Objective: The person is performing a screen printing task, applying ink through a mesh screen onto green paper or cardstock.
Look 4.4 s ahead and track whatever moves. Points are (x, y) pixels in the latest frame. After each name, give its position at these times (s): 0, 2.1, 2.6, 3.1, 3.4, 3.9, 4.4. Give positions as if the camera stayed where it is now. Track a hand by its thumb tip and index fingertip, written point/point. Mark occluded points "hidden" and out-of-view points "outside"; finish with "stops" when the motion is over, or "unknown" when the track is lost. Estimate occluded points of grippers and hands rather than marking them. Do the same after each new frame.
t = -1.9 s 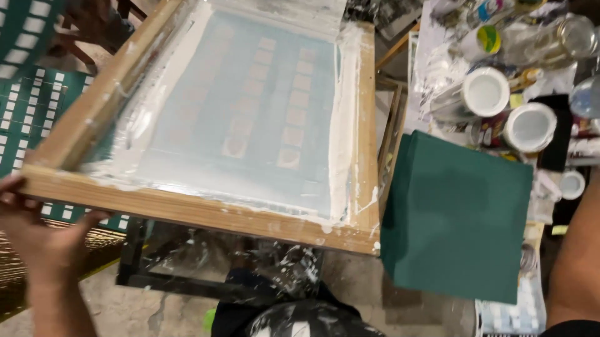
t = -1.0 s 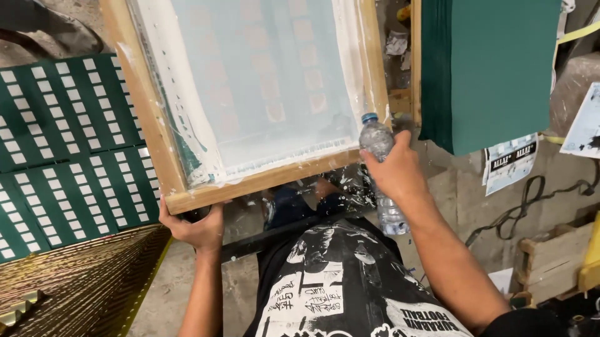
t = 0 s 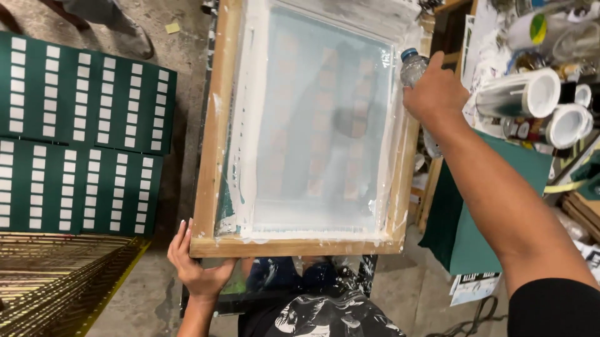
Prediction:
clear plastic water bottle: (422, 98) outside (590, 192) outside stops
ALLAZ paper sheet with white squares: (473, 286) (473, 286) (473, 286) (478, 230) (457, 214) (455, 204) (494, 244)
light blue ALLAZ paper sheet: hidden hidden hidden hidden hidden (430, 239) (453, 198)
right hand: (406, 92)/(439, 66) outside (562, 188)/outside (462, 300)/(458, 304) (456, 284)/(445, 286) (451, 267)/(445, 264) (488, 279)/(481, 271)

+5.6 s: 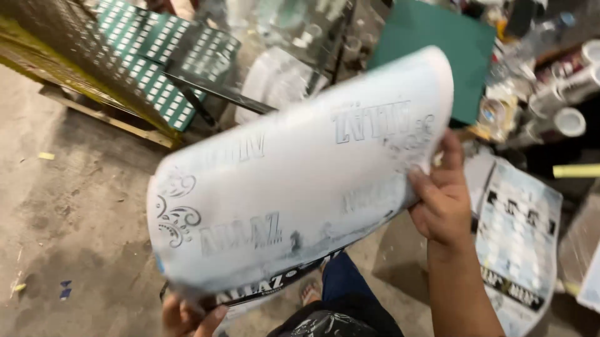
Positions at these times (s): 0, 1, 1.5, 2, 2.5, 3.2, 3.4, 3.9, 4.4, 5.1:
wooden screen printing frame: hidden outside outside outside outside (312, 11) (315, 12) (310, 9) outside (310, 3)
light blue ALLAZ paper sheet: (300, 183) (253, 9) (271, 14) outside (249, 56) stops
right hand: (406, 177)/(425, 135) (324, 41)/(338, 31) (316, 94)/(339, 86) (302, 71)/(319, 63) outside outside outside outside (288, 9)/outside outside

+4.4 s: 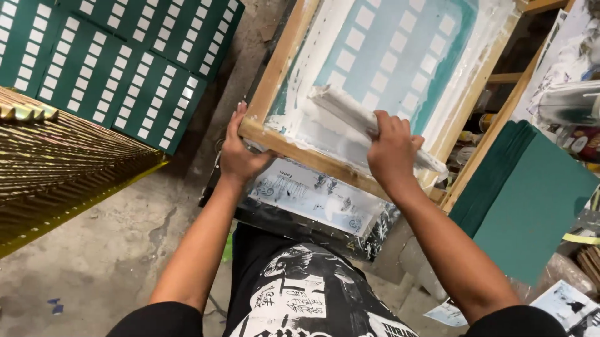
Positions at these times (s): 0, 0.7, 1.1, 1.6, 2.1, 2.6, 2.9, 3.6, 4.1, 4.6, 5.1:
wooden screen printing frame: (389, 61) (388, 76) (387, 70) (377, 69) (378, 71) (375, 90) (378, 85) (383, 87) (385, 79) (373, 86) (385, 83)
ink-covered squeegee: (377, 129) (417, 12) outside (434, 28) (377, 113) (365, 162) (386, 90) outside (386, 97) (367, 157) (385, 110)
left hand: (283, 150)/(243, 109) (281, 157)/(244, 120) (283, 149)/(252, 115) (277, 151)/(246, 115) (280, 150)/(243, 111) (284, 153)/(243, 115) (277, 153)/(241, 117) (281, 159)/(251, 127) (278, 162)/(242, 125) (283, 153)/(237, 116) (278, 151)/(245, 123)
right hand: (377, 139)/(372, 117) (414, 19)/outside outside (434, 33)/(439, 11) (378, 119)/(379, 102) (359, 170)/(353, 152) (387, 95)/(384, 81) outside (385, 102)/(385, 84) (355, 163)/(357, 144) (369, 115)/(382, 100)

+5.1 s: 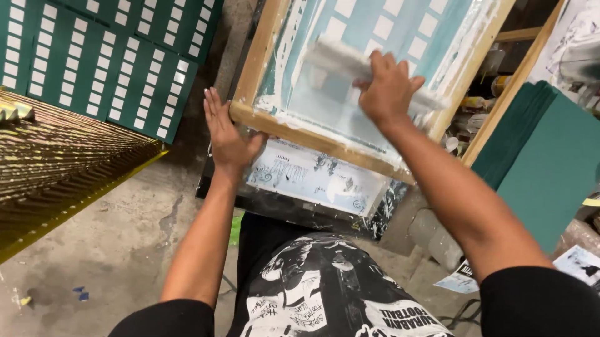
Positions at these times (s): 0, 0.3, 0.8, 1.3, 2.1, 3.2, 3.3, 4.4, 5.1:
wooden screen printing frame: (375, 47) (378, 60) (376, 60) (368, 58) (369, 48) (376, 68) (372, 67) hidden hidden
ink-covered squeegee: (375, 75) (413, 3) outside outside (351, 126) outside outside hidden hidden
light blue ALLAZ paper sheet: (317, 178) (317, 178) (317, 178) (317, 178) (317, 178) (317, 178) (317, 178) (345, 73) (341, 101)
left hand: (265, 129)/(227, 102) (266, 143)/(228, 118) (266, 144)/(231, 116) (265, 142)/(227, 112) (272, 135)/(224, 105) (266, 150)/(233, 125) (267, 150)/(232, 124) unknown
right hand: (359, 82)/(372, 64) (399, 8)/outside outside outside (333, 139)/(342, 116) outside outside (366, 175)/(373, 171) (366, 182)/(378, 170)

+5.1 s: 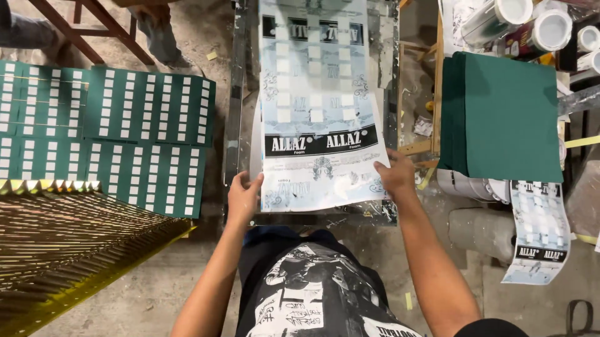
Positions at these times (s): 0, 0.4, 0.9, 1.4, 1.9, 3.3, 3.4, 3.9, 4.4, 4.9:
wooden screen printing frame: hidden hidden hidden hidden (335, 82) (335, 82) (335, 82) (335, 82) (330, 70) (322, 52)
light blue ALLAZ paper sheet: (319, 103) (244, 125) (226, 64) stops
green cardstock sheet: (512, 118) (512, 118) (512, 118) (519, 115) (538, 111) (250, 132) (254, 127) (275, 98) (294, 62) hidden
left hand: (260, 176)/(245, 173) (211, 194)/(184, 189) (422, 124)/(395, 111) (446, 116)/(430, 114) (471, 109)/(465, 103) (327, 95)/(339, 96) (340, 114)/(342, 104) (341, 126)/(341, 77) (335, 110)/(333, 54) (253, 135)/(200, 105)
right hand: (374, 164)/(382, 152) (358, 202)/(360, 191) (419, 299)/(421, 291) (465, 277)/(466, 272) (484, 211)/(498, 203) (502, 264)/(519, 261) (503, 269)/(519, 267) (483, 274)/(500, 274) (491, 242)/(509, 239) (406, 16)/outside

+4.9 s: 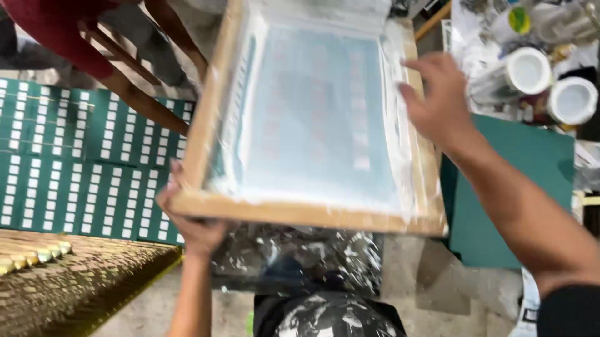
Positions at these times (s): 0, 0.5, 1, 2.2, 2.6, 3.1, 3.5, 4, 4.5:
wooden screen printing frame: (314, 112) (308, 109) (308, 105) (311, 100) (313, 93) (314, 101) (314, 67) (359, 28) hidden
ink-covered squeegee: (328, 11) (316, 13) (323, 11) (307, 141) (317, 20) (326, 6) hidden hidden hidden
green cardstock sheet: (516, 187) (516, 187) (516, 187) (516, 187) (516, 187) (516, 187) (516, 187) (541, 203) (396, 190)
left hand: (231, 210)/(172, 185) (235, 206)/(204, 181) (234, 204)/(205, 183) (246, 194)/(206, 183) (241, 204)/(207, 191) (235, 207)/(203, 194) (184, 160)/(86, 119) (466, 189)/(426, 157) (319, 183)/(302, 173)
right hand: (406, 90)/(409, 70) (319, 27)/(320, 11) (330, 17)/(326, 14) (308, 149)/(309, 130) (325, 33)/(323, 11) (331, 21)/outside unknown

